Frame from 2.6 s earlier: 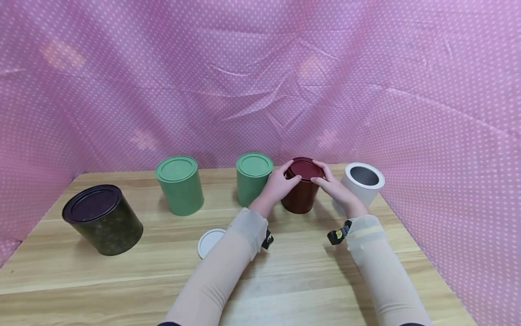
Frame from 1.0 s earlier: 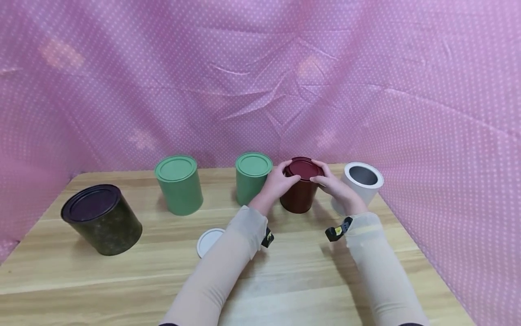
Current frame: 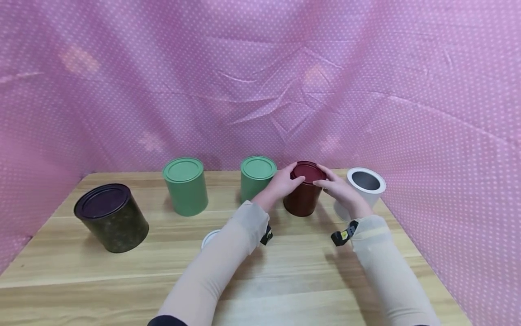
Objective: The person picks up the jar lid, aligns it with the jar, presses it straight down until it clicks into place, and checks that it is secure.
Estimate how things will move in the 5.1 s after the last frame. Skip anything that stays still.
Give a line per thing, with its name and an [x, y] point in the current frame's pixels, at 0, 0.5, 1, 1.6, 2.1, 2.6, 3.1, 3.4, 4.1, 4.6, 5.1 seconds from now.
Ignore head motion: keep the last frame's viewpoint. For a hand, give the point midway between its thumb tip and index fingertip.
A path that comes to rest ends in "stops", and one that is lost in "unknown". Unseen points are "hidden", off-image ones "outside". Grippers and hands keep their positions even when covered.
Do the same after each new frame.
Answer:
white round lid: [211, 239] [211, 239] [211, 239] [211, 239] [211, 239] [211, 239] [211, 239] [211, 239] [219, 245] stops
left hand: [297, 169] [292, 166] [264, 175] [232, 197] [216, 214] [209, 229] [208, 239] [207, 244] stops
right hand: [312, 172] [308, 165] [286, 178] unknown

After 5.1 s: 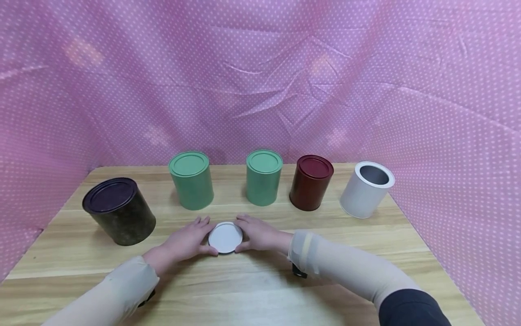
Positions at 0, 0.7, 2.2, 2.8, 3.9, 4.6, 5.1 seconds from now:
white round lid: [225, 237] [236, 228] [287, 191] [324, 181] [380, 166] stops
left hand: [215, 238] [227, 231] [272, 192] [309, 180] [363, 163] stops
right hand: [230, 235] [240, 227] [292, 192] [332, 182] [387, 168] stops

